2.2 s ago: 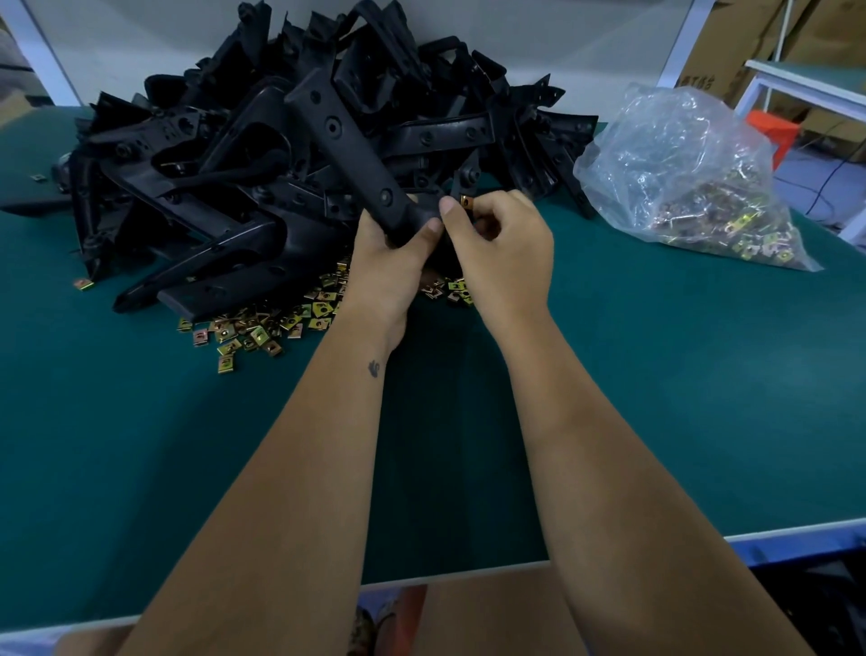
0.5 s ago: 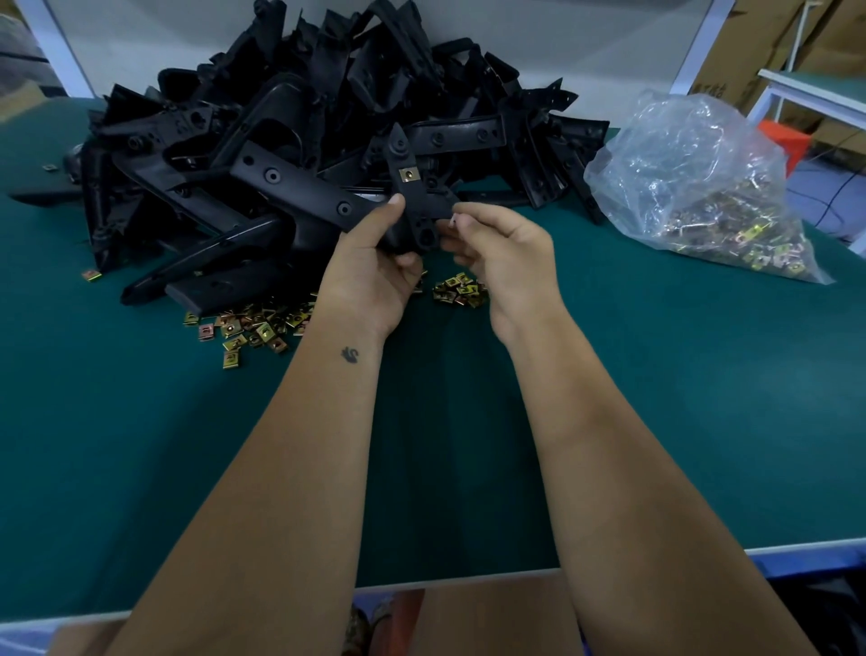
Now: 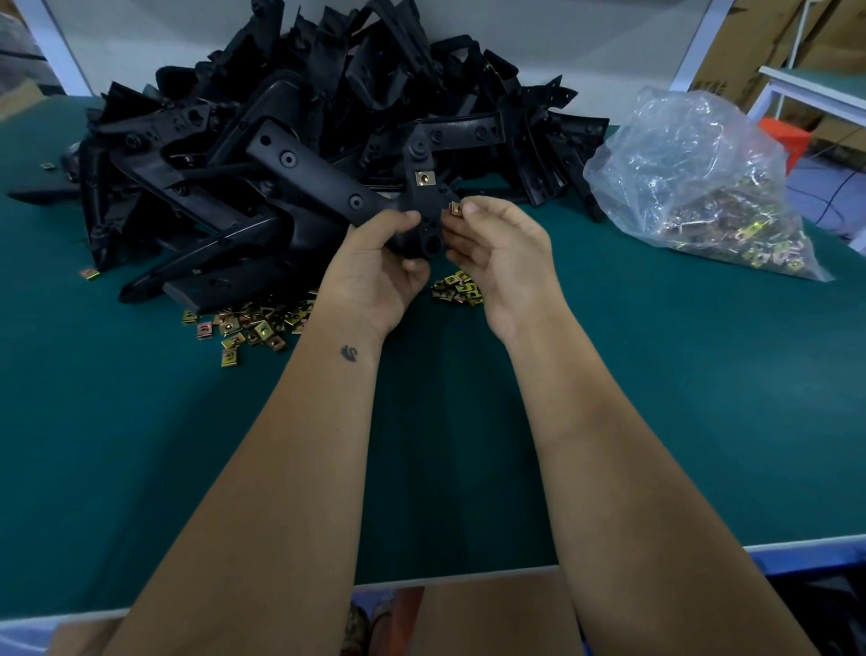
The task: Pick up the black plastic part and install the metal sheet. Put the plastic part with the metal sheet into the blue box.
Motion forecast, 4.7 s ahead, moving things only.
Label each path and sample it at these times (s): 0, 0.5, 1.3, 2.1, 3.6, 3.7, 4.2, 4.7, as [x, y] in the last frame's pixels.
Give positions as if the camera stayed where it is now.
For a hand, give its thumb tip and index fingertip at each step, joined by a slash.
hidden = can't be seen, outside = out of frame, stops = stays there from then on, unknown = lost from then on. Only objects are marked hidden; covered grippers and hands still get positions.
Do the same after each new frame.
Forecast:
black angled plastic part: [363, 203] [361, 205] [363, 205] [355, 203] [536, 225] [611, 240] outside outside
small brass metal clip: [425, 179] [419, 176] [421, 173] [413, 163] [627, 201] [722, 223] outside hidden
small brass metal clip: [455, 208] [449, 219] [439, 219] [434, 207] [636, 243] [722, 275] outside hidden
left hand: [418, 220]/[407, 204] [417, 218]/[414, 207] [419, 216]/[418, 205] [403, 209]/[407, 204] [551, 229]/[538, 232] [624, 251]/[610, 250] outside outside
right hand: [462, 211]/[460, 202] [454, 223]/[451, 213] [444, 223]/[446, 205] [425, 218]/[431, 225] [578, 241]/[588, 244] [629, 262]/[637, 260] outside outside

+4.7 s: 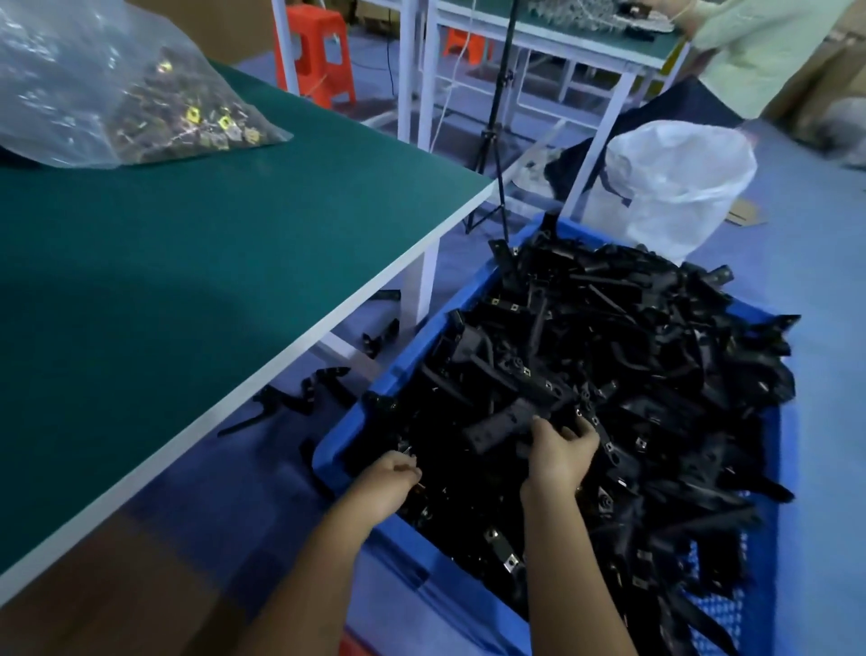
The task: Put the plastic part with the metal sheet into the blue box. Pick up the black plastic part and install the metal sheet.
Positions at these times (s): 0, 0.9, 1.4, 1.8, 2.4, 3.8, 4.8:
left hand: [417, 469]/[421, 469] outside outside outside outside outside outside
right hand: [537, 417]/[573, 416] outside outside outside outside outside outside

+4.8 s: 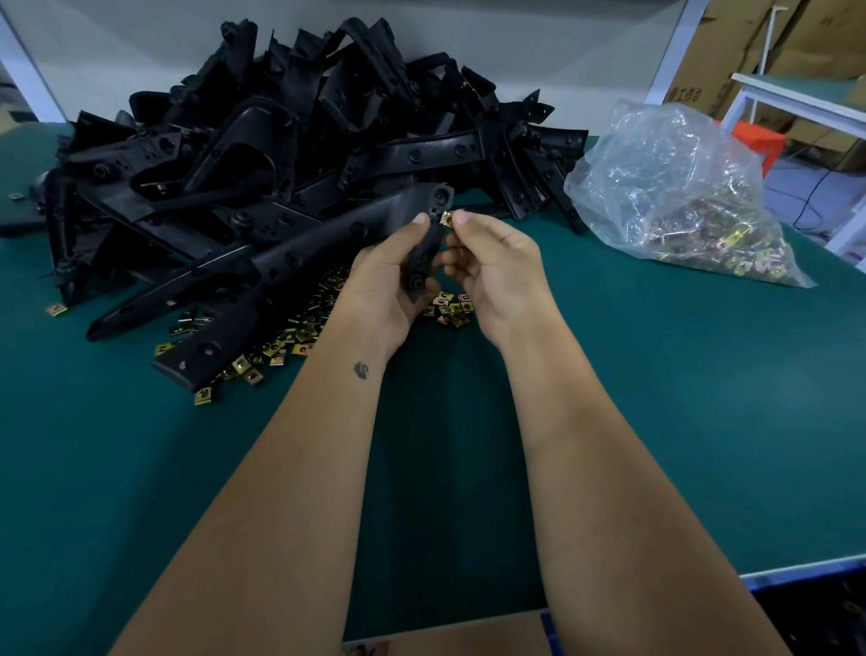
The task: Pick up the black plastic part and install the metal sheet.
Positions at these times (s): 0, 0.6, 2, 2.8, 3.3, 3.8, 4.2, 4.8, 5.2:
black angled plastic part: [363, 226] [356, 221] [308, 219] [286, 222] [277, 224] [292, 223] [316, 213] [320, 209] [324, 208]
small brass metal clip: [447, 218] [439, 215] [382, 195] [361, 194] [347, 187] [360, 189] [384, 176] [386, 169] [392, 172]
left hand: [427, 219]/[440, 231] [416, 216]/[435, 227] [374, 216]/[384, 218] [350, 224]/[362, 212] [344, 223]/[346, 210] [361, 234]/[359, 219] [381, 228]/[380, 215] [374, 221]/[379, 214] [376, 221]/[384, 217]
right hand: [453, 220]/[445, 221] [440, 216]/[433, 223] [436, 230]/[416, 216] [394, 283]/[401, 275] [380, 282]/[374, 267] [421, 215]/[404, 227] [426, 224]/[414, 207] [402, 226]/[407, 210] [402, 227]/[404, 212]

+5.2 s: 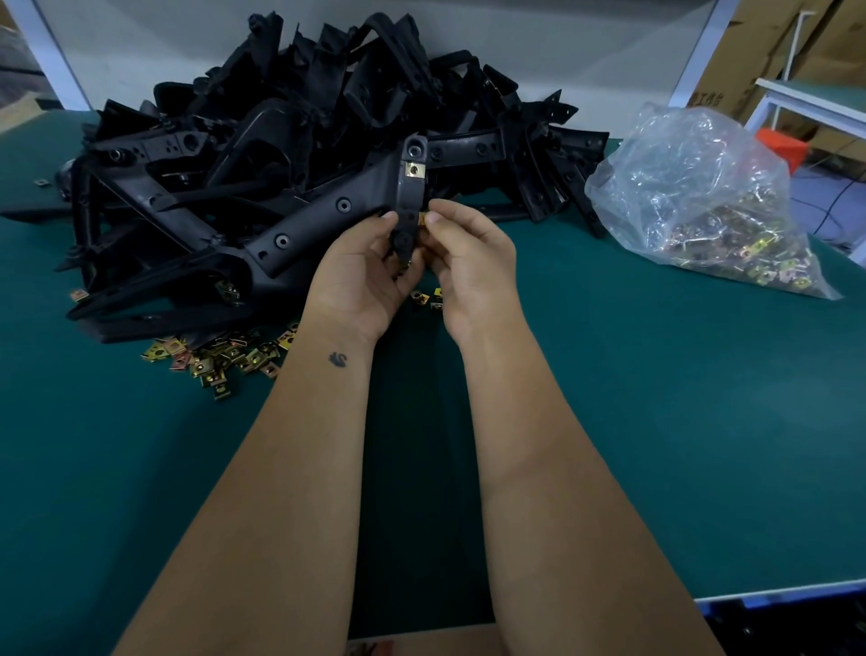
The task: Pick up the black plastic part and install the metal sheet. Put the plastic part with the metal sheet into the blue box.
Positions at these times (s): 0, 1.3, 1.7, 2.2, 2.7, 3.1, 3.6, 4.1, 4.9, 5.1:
black angled plastic part: [348, 203] [347, 201] [338, 198] [340, 196] [443, 169] [618, 245] outside hidden hidden hidden
small brass metal clip: [415, 169] [419, 171] [407, 164] [412, 167] [524, 185] [722, 255] outside hidden hidden hidden
left hand: [397, 218]/[405, 214] [402, 222]/[410, 210] [379, 202]/[394, 199] [386, 205]/[412, 203] [380, 192]/[391, 198] [526, 224]/[499, 208] outside outside [285, 290]/[297, 257] [270, 278]/[288, 240]
right hand: [423, 224]/[426, 210] [418, 223]/[425, 215] [415, 207]/[411, 215] [396, 204]/[413, 216] [481, 207]/[481, 239] [666, 274]/[668, 288] outside outside [374, 248]/[379, 211] [325, 280]/[311, 225]

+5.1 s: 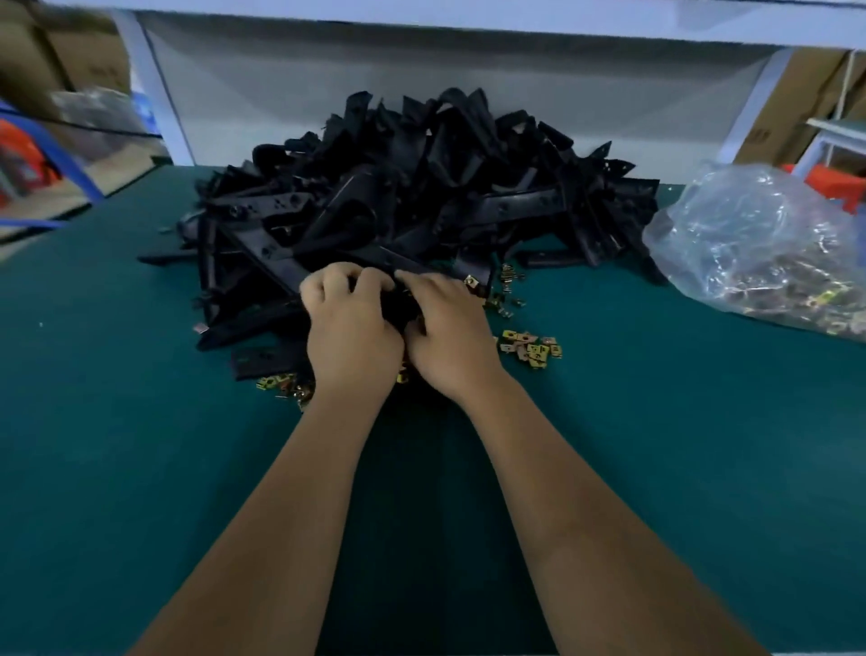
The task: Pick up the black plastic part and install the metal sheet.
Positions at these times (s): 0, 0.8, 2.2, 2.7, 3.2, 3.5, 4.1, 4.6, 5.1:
black angled plastic part: [399, 266] [453, 232] [371, 261] [383, 266] [382, 266] [385, 265] [391, 265] [396, 262] [355, 250]
small brass metal clip: hidden hidden hidden [457, 265] [460, 264] [453, 268] [454, 267] [425, 246] [394, 224]
left hand: [362, 319]/[377, 286] [415, 260]/[366, 230] [419, 258]/[410, 255] [423, 262]/[417, 257] [423, 262]/[415, 254] [429, 265]/[419, 258] [438, 270]/[424, 258] [448, 277]/[430, 259] [387, 247]/[388, 239]
right hand: [406, 321]/[395, 273] [496, 265]/[521, 268] [446, 271]/[445, 262] [458, 271]/[456, 264] [464, 271]/[463, 263] [453, 276]/[459, 263] [450, 276]/[455, 262] [447, 275]/[456, 255] [461, 316]/[448, 308]

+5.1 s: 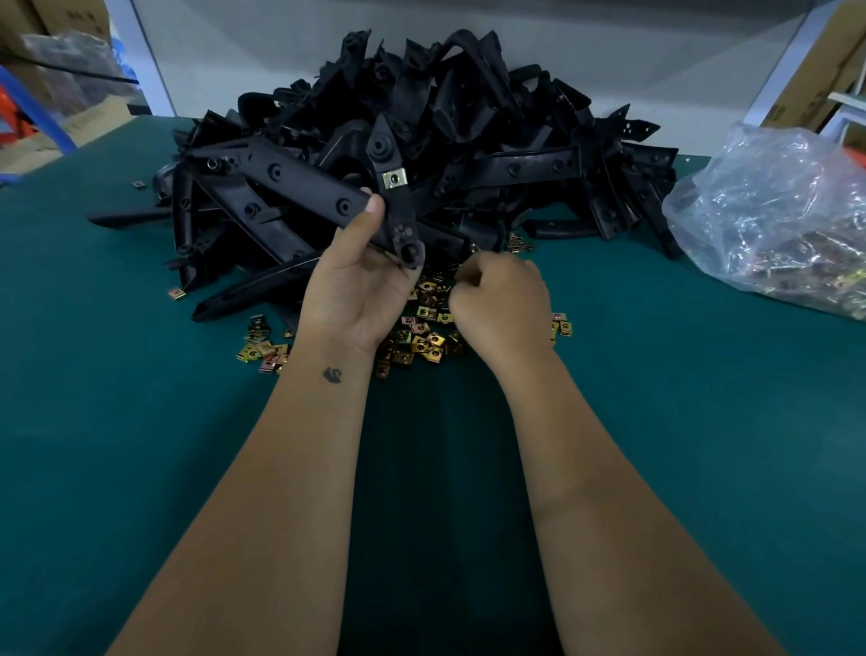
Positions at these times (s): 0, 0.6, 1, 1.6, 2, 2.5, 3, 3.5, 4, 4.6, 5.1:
black angled plastic part: [349, 208] [352, 208] [361, 208] [369, 212] [369, 214] [389, 215] [391, 213] [390, 217] [373, 215] [374, 224] [390, 218]
small brass metal clip: [394, 179] [414, 182] [424, 177] [435, 190] [434, 190] [449, 187] [455, 199] [454, 198] [439, 192] [442, 198] [463, 198]
small brass metal clip: hidden hidden [453, 238] [456, 236] [451, 239] hidden hidden hidden [453, 238] [453, 238] [472, 244]
left hand: [385, 205]/[387, 197] [409, 235]/[392, 203] [417, 241]/[397, 191] [421, 252]/[398, 185] [420, 251]/[406, 192] [435, 232]/[441, 217] [441, 230]/[436, 213] [437, 232]/[435, 213] [431, 248]/[427, 213] [432, 250]/[427, 225] [411, 225]/[418, 226]
right hand: [465, 288]/[451, 278] [451, 266]/[450, 249] [458, 240]/[458, 226] [463, 234]/[460, 230] [457, 234]/[458, 230] [457, 237]/[469, 222] [455, 249]/[469, 232] [454, 240]/[464, 229] [422, 238]/[437, 246] [431, 239]/[440, 264] [448, 241]/[453, 257]

